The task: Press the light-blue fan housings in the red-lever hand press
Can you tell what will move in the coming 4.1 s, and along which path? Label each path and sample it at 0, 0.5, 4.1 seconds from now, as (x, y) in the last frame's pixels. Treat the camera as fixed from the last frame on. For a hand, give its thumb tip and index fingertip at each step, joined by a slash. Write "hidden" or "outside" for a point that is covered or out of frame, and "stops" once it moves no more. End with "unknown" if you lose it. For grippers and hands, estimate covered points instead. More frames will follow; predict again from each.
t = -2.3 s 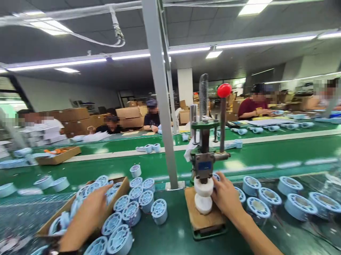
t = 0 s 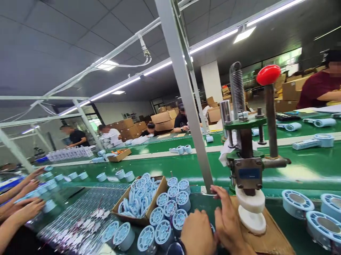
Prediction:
hand press lever with red knob: (271, 108) (271, 108) (277, 105)
light-blue fan housing: hidden (206, 239) (231, 206)
light-blue fan housing: (183, 186) (180, 228) hidden
left hand: (215, 234)/(208, 223) (142, 194)/(147, 194) (237, 218)/(228, 196)
right hand: (219, 208)/(212, 188) (201, 237)/(194, 231) (258, 53)/(252, 65)

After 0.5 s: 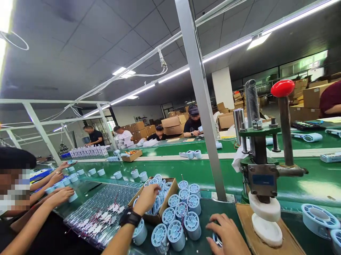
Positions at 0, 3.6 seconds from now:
hand press lever with red knob: (285, 119) (292, 113)
light-blue fan housing: (218, 239) (245, 208)
left hand: (158, 190)/(161, 190) (251, 222)/(241, 200)
right hand: (213, 238)/(205, 231) (273, 66)/(268, 77)

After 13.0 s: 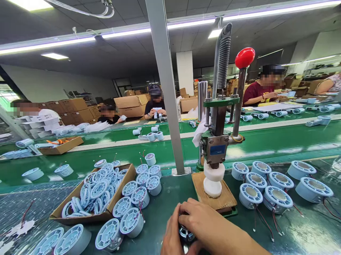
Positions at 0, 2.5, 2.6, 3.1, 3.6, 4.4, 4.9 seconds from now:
hand press lever with red knob: (241, 91) (241, 91) (241, 91) (241, 91) (241, 91) (248, 97) (252, 100)
light-blue fan housing: (186, 232) hidden hidden hidden hidden (210, 182) (212, 183)

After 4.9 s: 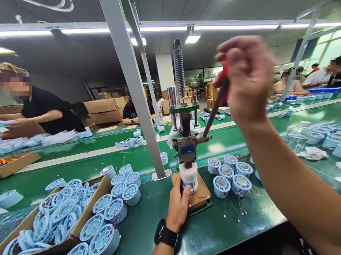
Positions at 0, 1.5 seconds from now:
hand press lever with red knob: (216, 105) (202, 106)
light-blue fan housing: (190, 184) (199, 162)
left hand: (189, 185)/(187, 173) (150, 171)/(149, 174)
right hand: (218, 53)/(205, 53) (199, 168)/(193, 160)

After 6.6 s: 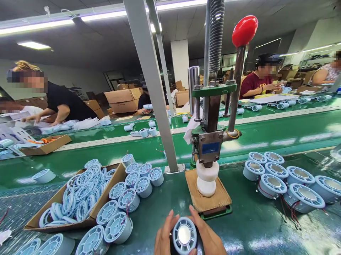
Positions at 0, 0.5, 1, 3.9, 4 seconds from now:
hand press lever with red knob: (238, 74) (238, 74) (228, 85) (214, 91) (214, 91)
light-blue fan housing: (184, 235) (184, 206) (183, 182) (222, 161) (225, 159)

